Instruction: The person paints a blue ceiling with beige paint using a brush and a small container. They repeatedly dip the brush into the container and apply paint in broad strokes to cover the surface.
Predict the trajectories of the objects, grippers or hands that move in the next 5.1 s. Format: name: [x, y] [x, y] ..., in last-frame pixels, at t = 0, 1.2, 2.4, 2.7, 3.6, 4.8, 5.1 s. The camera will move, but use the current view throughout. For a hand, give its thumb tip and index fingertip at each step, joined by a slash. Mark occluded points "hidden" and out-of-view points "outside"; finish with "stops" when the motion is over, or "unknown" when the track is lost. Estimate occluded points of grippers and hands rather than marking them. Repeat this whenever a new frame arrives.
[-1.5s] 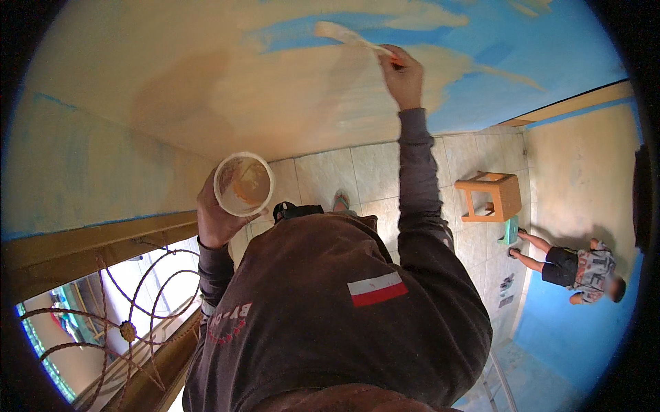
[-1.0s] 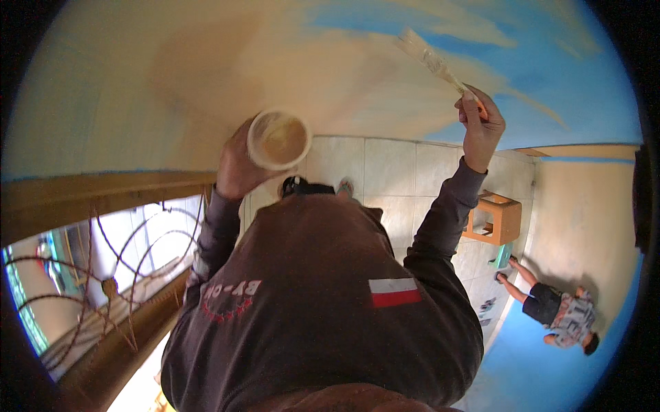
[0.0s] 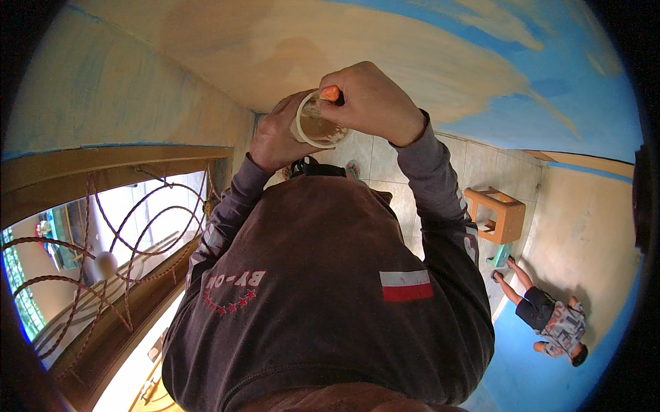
small plastic paint container: [319, 122] [314, 103] outside [334, 11] [282, 91] [275, 81] [270, 85]
paintbrush with orange-tipped handle: [328, 100] [362, 95] [489, 3] [553, 52] [592, 110] [506, 2] outside
left hand: [329, 141]/[317, 94] [326, 128]/[311, 82] [404, 15]/outside [355, 39]/[328, 2] [299, 123]/[275, 69] [293, 111]/[268, 63] [289, 115]/[263, 67]
right hand: [323, 104]/[330, 94] [398, 84]/[388, 87] [508, 22]/[501, 10] [563, 71]/[560, 61] [595, 126]/[594, 120] [510, 18]/[516, 8] [477, 5]/outside

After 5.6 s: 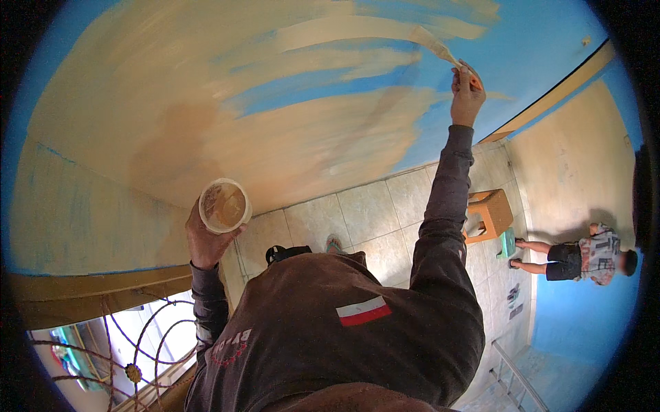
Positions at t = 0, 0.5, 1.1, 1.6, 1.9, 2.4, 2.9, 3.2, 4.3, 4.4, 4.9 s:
small plastic paint container: [224, 206] [230, 206] [225, 212] [225, 214] [225, 214] [225, 214] [228, 209] [229, 207] [243, 198] [242, 199] [237, 208]
paintbrush with orange-tipped handle: [452, 60] [428, 49] [434, 36] [481, 56] [409, 26] [424, 23] [399, 21] [400, 31] [389, 26] [399, 27] [493, 61]
left hand: [245, 224]/[215, 191] [251, 225]/[221, 192] [249, 231]/[213, 198] [250, 233]/[215, 198] [249, 233]/[215, 200] [250, 232]/[215, 198] [252, 229]/[217, 194] [254, 227]/[220, 191] [264, 220]/[232, 183] [265, 220]/[232, 183] [261, 229]/[227, 191]
right hand: [464, 69]/[460, 62] [443, 63]/[436, 55] [450, 44]/[443, 38] [493, 66]/[488, 60] [436, 38]/[426, 29] [445, 37]/[434, 26] [416, 29]/[409, 20] [420, 36]/[414, 28] [411, 33]/[406, 26] [418, 33]/[413, 26] [503, 70]/[499, 64]

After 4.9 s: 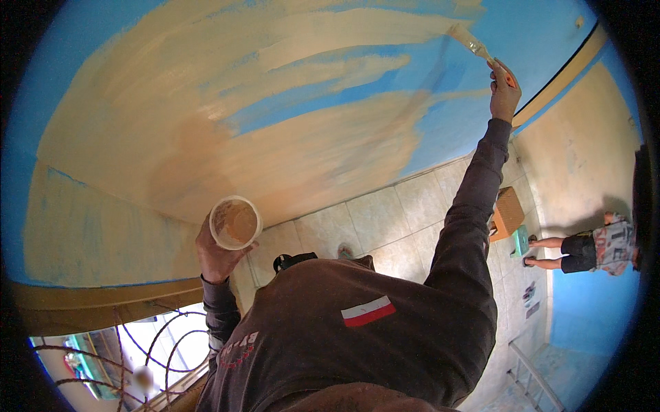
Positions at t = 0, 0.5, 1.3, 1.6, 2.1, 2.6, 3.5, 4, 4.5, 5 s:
paintbrush with orange-tipped handle: [485, 55] [334, 19] [488, 42] [368, 63] [341, 68] [461, 75] [379, 51] [461, 69] [462, 60] [386, 62]
right hand: [495, 63]/[491, 58] [354, 22]/[350, 14] [497, 50]/[494, 45] [387, 73]/[386, 61] [352, 72]/[354, 63] [467, 84]/[468, 80] [388, 56]/[388, 51] [472, 78]/[470, 74] [462, 68]/[467, 62] [379, 69]/[386, 60]

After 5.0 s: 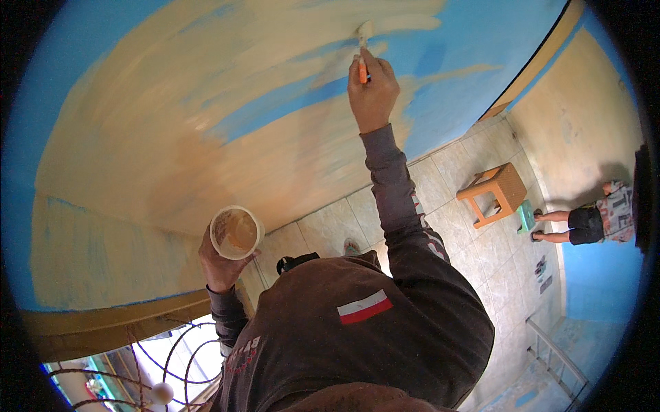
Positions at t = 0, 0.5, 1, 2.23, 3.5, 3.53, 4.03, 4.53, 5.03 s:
small plastic paint container: [236, 233] [231, 236] [236, 233] [238, 227] [223, 247] [224, 246] [232, 235] [231, 233] [230, 238]
paintbrush with orange-tipped handle: [363, 51] [297, 92] [419, 38] [342, 62] [352, 78] [359, 78] [436, 71] [327, 101] [263, 147]
left hand: [257, 250]/[223, 218] [251, 253]/[219, 222] [257, 249]/[224, 219] [261, 246]/[227, 213] [246, 263]/[211, 234] [247, 262]/[212, 232] [254, 252]/[221, 221] stops
right hand: [357, 60]/[363, 50] [305, 99]/[308, 85] [431, 43]/[427, 38] [338, 76]/[343, 62] [363, 85]/[363, 77] [371, 83]/[371, 76] [435, 79]/[440, 75] [327, 115]/[331, 101] [276, 151]/[273, 140]

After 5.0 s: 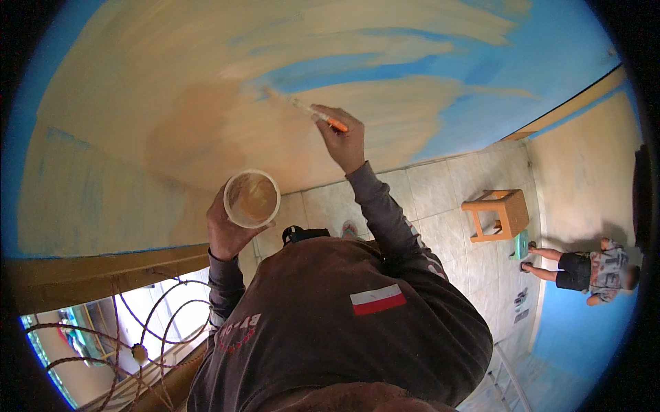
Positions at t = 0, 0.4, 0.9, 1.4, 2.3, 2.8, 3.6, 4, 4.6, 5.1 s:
small plastic paint container: [252, 199] [247, 202] [247, 207] [241, 217] [248, 206] [258, 197] [259, 196] [262, 193] [255, 194] [264, 194]
paintbrush with orange-tipped handle: [307, 109] [387, 83] [387, 111] [275, 116] [365, 82] [422, 83] [482, 97] [421, 82] [346, 113] [355, 108]
left hand: [273, 220]/[241, 180] [271, 222]/[237, 184] [269, 227]/[237, 191] [264, 236]/[229, 202] [270, 227]/[237, 189] [279, 219]/[247, 179] [279, 218]/[250, 176] [282, 216]/[250, 173] [277, 213]/[246, 176] [282, 215]/[252, 177]
right hand: [320, 117]/[319, 105] [395, 94]/[396, 87] [390, 122]/[386, 117] [286, 123]/[282, 111] [382, 92]/[380, 85] [434, 94]/[434, 89] [479, 107]/[481, 102] [413, 91]/[424, 86] [355, 126]/[356, 115] [389, 112]/[375, 116]

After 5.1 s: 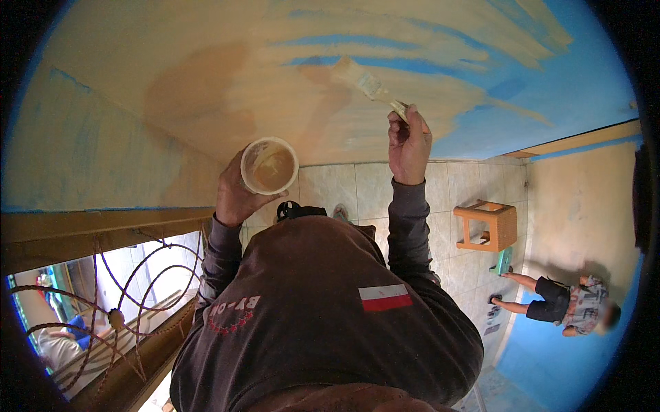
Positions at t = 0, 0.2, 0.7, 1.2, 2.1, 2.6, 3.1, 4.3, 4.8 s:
small plastic paint container: [269, 166] [270, 163] [293, 157] [303, 171] [301, 166] [313, 156] [318, 135] [372, 45] [342, 73]
paintbrush with orange-tipped handle: [382, 95] [375, 98] [338, 150] [306, 159] [341, 146] [367, 148] [373, 129] [486, 20] [534, 26]
left hand: [285, 191]/[260, 147] [286, 185]/[260, 143] [306, 180]/[286, 136] [312, 191]/[298, 146] [313, 190]/[290, 145] [326, 183]/[302, 136] [335, 165]/[311, 118] [396, 75]/[364, 36] [365, 102]/[331, 57]
right hand: [415, 107]/[400, 107] [412, 109]/[395, 108] [346, 142]/[344, 139] [310, 167]/[310, 152] [357, 135]/[356, 133] [403, 128]/[394, 135] [414, 120]/[399, 127] [495, 27]/[483, 17] [552, 46]/[544, 34]

